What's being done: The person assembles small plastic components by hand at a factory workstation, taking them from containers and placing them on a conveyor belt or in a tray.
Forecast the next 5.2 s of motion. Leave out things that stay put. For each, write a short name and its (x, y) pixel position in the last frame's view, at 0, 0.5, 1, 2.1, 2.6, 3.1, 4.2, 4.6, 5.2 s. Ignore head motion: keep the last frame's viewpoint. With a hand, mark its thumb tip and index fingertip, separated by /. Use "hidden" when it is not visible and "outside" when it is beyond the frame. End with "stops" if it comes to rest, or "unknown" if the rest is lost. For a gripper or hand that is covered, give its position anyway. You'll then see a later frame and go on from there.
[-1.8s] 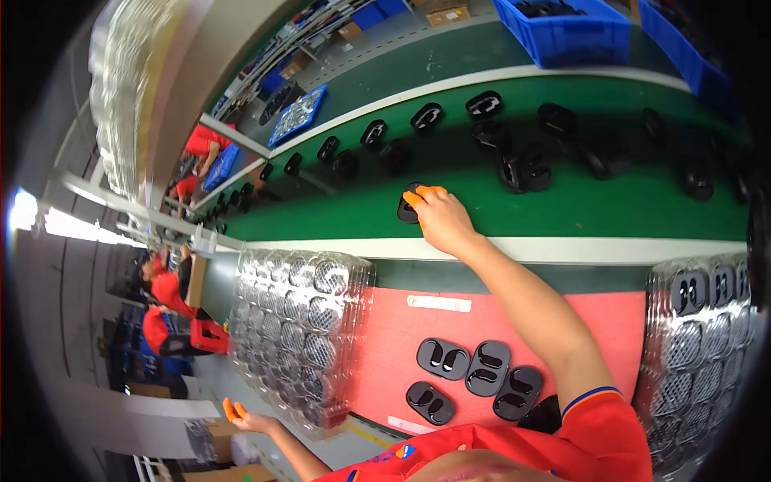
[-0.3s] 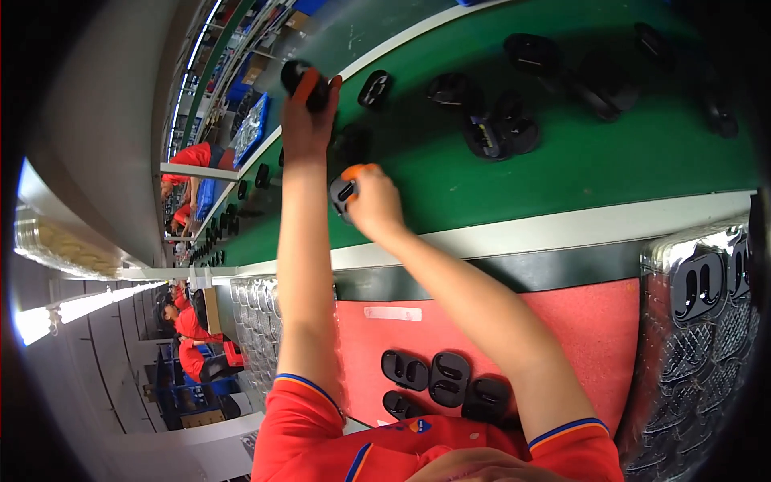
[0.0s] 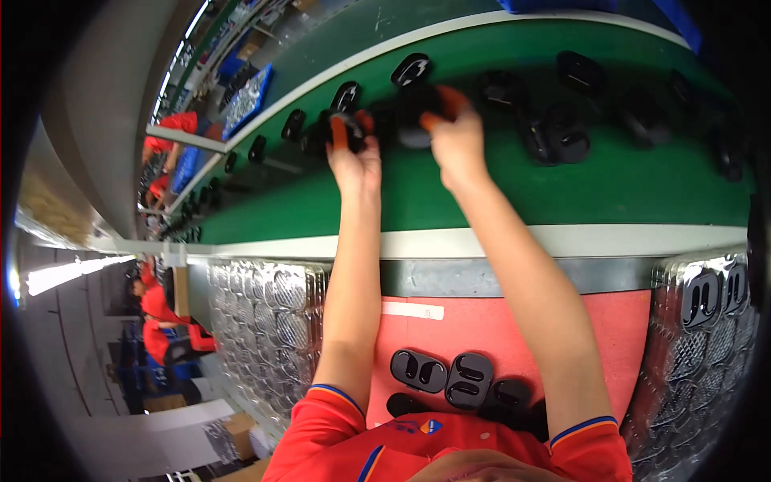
black earbud case base: (417, 120) (417, 103) (446, 105) (482, 142) (498, 143) hidden (580, 152) stops
glossy black case lid: (346, 130) (388, 111) (414, 109) (463, 141) stops
glossy black case lid: (411, 70) (411, 70) (411, 70) (468, 59) (359, 132) (349, 118) (425, 122) (443, 110) (417, 132)
black earbud case base: (418, 370) (418, 370) (418, 370) (418, 370) (418, 370) (418, 370) (463, 128) (473, 118) (454, 141)
left hand: (337, 117)/(347, 111) (430, 108)/(414, 93) (410, 111)/(400, 92) (473, 72)/(449, 41) (364, 116)/(355, 122) (327, 106)/(343, 94) (426, 111)/(430, 95) (449, 120)/(433, 87) (395, 120)/(403, 98)
right hand: (433, 116)/(444, 89) (447, 105)/(445, 72) (432, 116)/(431, 80) (478, 113)/(485, 99) (505, 114)/(492, 102) (409, 178)/(393, 156) (467, 126)/(484, 79) (468, 129)/(472, 89) (473, 131)/(473, 103)

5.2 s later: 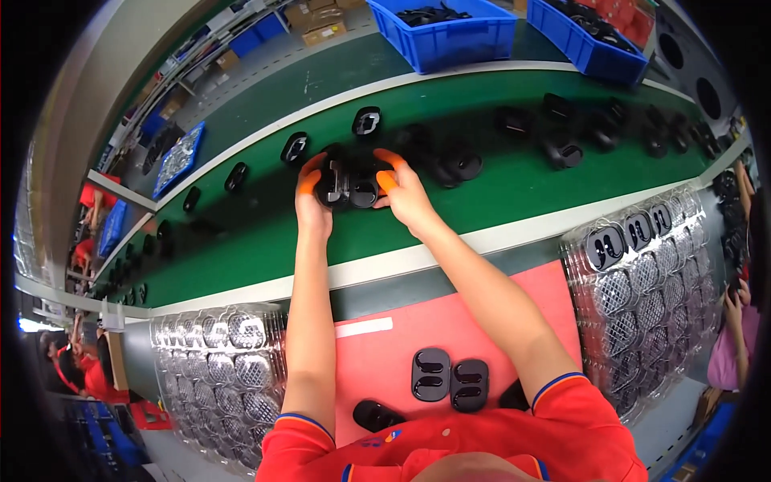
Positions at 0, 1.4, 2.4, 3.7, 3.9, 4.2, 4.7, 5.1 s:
glossy black case lid: (334, 182) (368, 188) hidden hidden hidden hidden hidden hidden
black earbud case base: (364, 186) (391, 181) hidden hidden hidden hidden hidden hidden
glossy black case lid: (366, 122) (321, 121) (337, 174) (526, 315) (524, 315) (509, 326) (277, 406) (267, 437)
glossy black case lid: (294, 147) (294, 147) (327, 149) (517, 349) (501, 383) (444, 409) outside (279, 465)
left hand: (315, 173)/(319, 155) (327, 132)/(301, 110) (317, 171)/(291, 143) (477, 328)/(505, 240) (497, 357)/(549, 266) (465, 387)/(450, 336) (299, 465)/(245, 466) (297, 461)/(252, 458)
right hand: (378, 175)/(377, 153) (391, 172)/(387, 160) (353, 173)/(347, 149) (515, 259)/(499, 270) (509, 264)/(492, 270) (452, 292)/(442, 302) (222, 408)/(228, 399) (251, 439)/(237, 431)

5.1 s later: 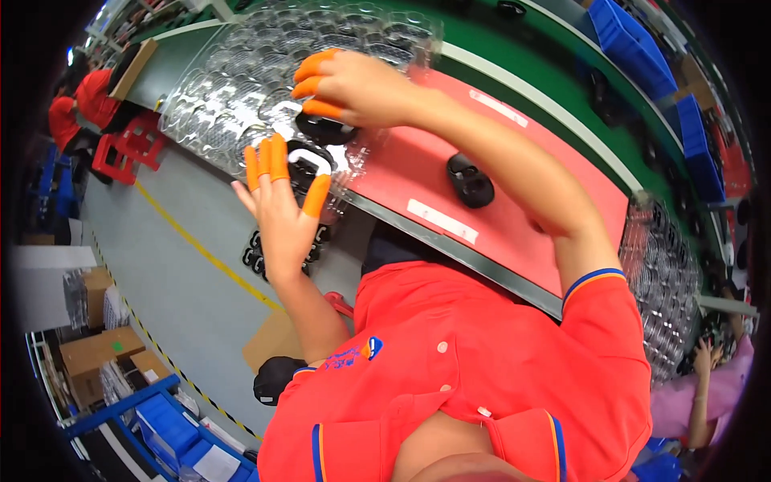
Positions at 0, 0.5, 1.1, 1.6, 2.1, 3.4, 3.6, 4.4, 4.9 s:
black earbud case base: (530, 181) (530, 181) (530, 164) (517, 168) (569, 91) (599, 82) (594, 77) (585, 72) (578, 70)
black earbud case base: (470, 181) (471, 185) (496, 153) (478, 145) stops
black earbud case base: (550, 212) (550, 212) (555, 182) (557, 179) stops
black earbud case base: (575, 257) (575, 257) (584, 223) (580, 228) stops
glossy black case lid: hidden hidden (530, 18) (530, 18) (524, 24) (538, 63) (529, 58) (529, 55) (553, 68)
left hand: (324, 179)/(277, 140) (476, 215)/(485, 160) (497, 186)/(514, 135) (542, 66)/(540, 44) (528, 34)/(517, 10) (529, 45)/(540, 52) (524, 43)/(534, 50) (531, 48)/(535, 45) (557, 70)/(552, 56)
right hand: (313, 109)/(305, 93) (555, 243)/(565, 191) (557, 222)/(556, 190) (508, 194)/(505, 155) (542, 104)/(532, 91) (569, 77)/(577, 77) (562, 73)/(571, 71) (555, 79)/(569, 75) (577, 81)/(575, 74)

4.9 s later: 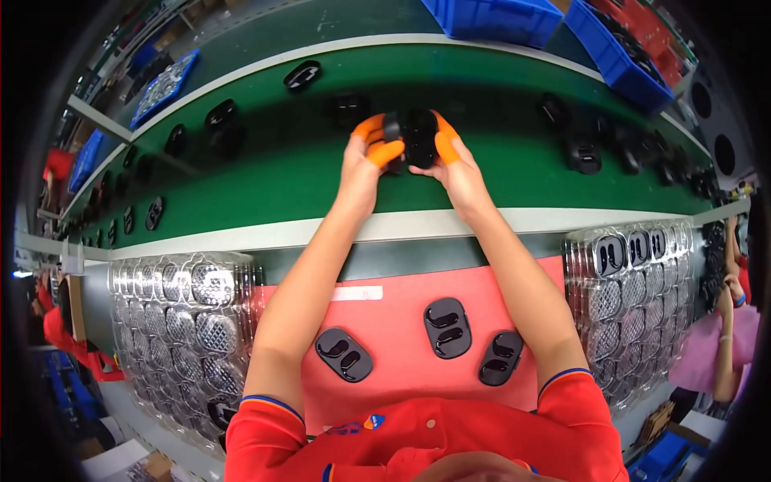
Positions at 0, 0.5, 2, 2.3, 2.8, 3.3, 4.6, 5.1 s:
black earbud case base: (420, 137) (413, 138) (536, 155) stops
black earbud case base: (343, 354) (343, 354) (343, 354) (345, 363) (410, 145) (424, 152) (376, 142) (327, 142)
glossy black case lid: (396, 136) (399, 138) (528, 136) stops
glossy black case lid: (302, 75) (302, 75) (335, 70) (337, 104) (342, 123) (374, 140) (343, 136) (295, 140)
left hand: (400, 144)/(388, 119) (418, 153)/(389, 120) (337, 96)/(319, 91) (332, 118)/(304, 108) (322, 125)/(327, 113) (360, 146)/(361, 117) (317, 135)/(320, 114) (299, 128)/(295, 118)
right hand: (433, 137)/(429, 118) (427, 147)/(423, 120) (346, 333)/(332, 302) (354, 354)/(329, 328) (411, 165)/(411, 125) (431, 144)/(424, 131) (411, 149)/(407, 127) (394, 243)/(381, 219)

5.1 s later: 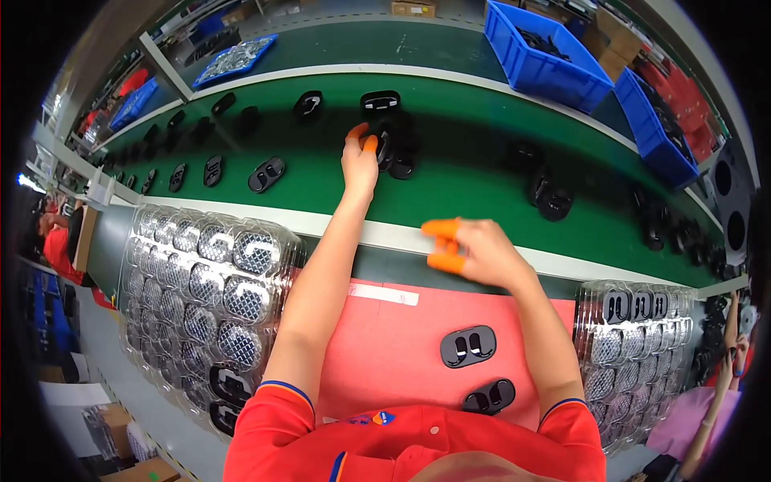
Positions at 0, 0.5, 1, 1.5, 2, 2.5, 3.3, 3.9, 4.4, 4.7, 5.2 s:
black earbud case base: (401, 157) (620, 229) (620, 229) (620, 229) (620, 229) (620, 229) (620, 229) (620, 229) (620, 229) (620, 229) hidden
glossy black case lid: (382, 147) (404, 166) (436, 168) (436, 168) hidden hidden hidden hidden hidden hidden hidden
glossy black case lid: (379, 102) (379, 102) (410, 104) (346, 119) (336, 141) (336, 134) (398, 116) (427, 144) (474, 167) (484, 168) (472, 174)
black earbud case base: (266, 175) (266, 175) (266, 175) (266, 175) (266, 175) (266, 175) (459, 189) (477, 177) (471, 179) stops
left hand: (373, 137)/(369, 127) (391, 137)/(383, 127) (389, 117)/(387, 90) (347, 135)/(316, 109) (323, 148)/(300, 127) (333, 134)/(307, 119) (360, 129)/(360, 116) (379, 134)/(392, 121) (430, 177)/(423, 137) (439, 179)/(435, 138) (443, 188)/(441, 144)
right hand: (442, 259)/(434, 236) (385, 297)/(375, 285) (376, 292)/(366, 285) (383, 278)/(370, 270) (380, 283)/(366, 277) (391, 233)/(383, 218) (452, 181)/(443, 164) (466, 170)/(463, 148) (445, 178)/(456, 145) (450, 179)/(454, 148) (447, 185)/(448, 158)

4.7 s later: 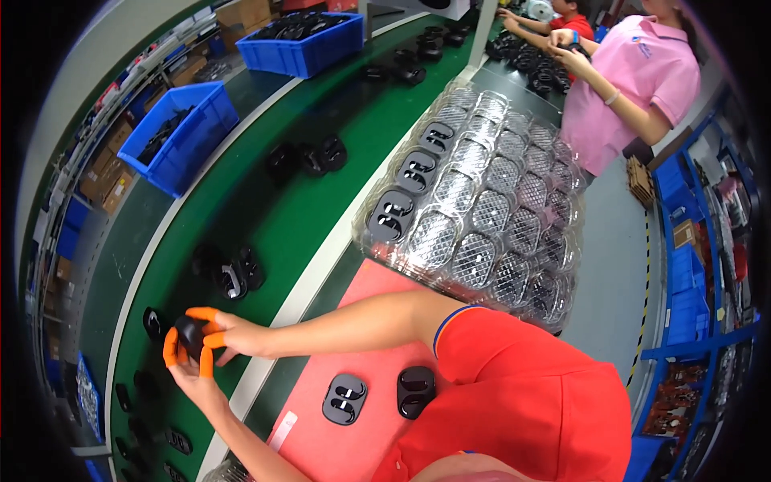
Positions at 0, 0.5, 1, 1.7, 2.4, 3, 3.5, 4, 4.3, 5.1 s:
glossy black case lid: (188, 336) (190, 352) (194, 344) (163, 379) (172, 382) hidden hidden (175, 367) (175, 367) hidden
black earbud case base: (201, 336) (201, 348) (196, 346) (182, 361) hidden hidden hidden hidden hidden hidden
glossy black case lid: (153, 322) (153, 322) (153, 322) (153, 322) (153, 322) (153, 322) (153, 322) (153, 322) (181, 260) (178, 411)
left hand: (206, 347)/(175, 331) (211, 352)/(179, 331) (217, 341)/(186, 324) (157, 375)/(154, 373) (159, 381)/(150, 374) (178, 359)/(170, 350) (188, 349)/(177, 337) (194, 260)/(170, 256) (204, 255)/(169, 256) (180, 416)/(170, 389)
right hand: (207, 341)/(190, 314) (209, 348)/(196, 324) (218, 323)/(207, 316) (226, 327)/(219, 333) (235, 359)/(226, 360) (239, 379)/(234, 379) (248, 386)/(241, 383) (256, 382)/(251, 380) (261, 380)/(251, 378) (237, 372)/(218, 356)

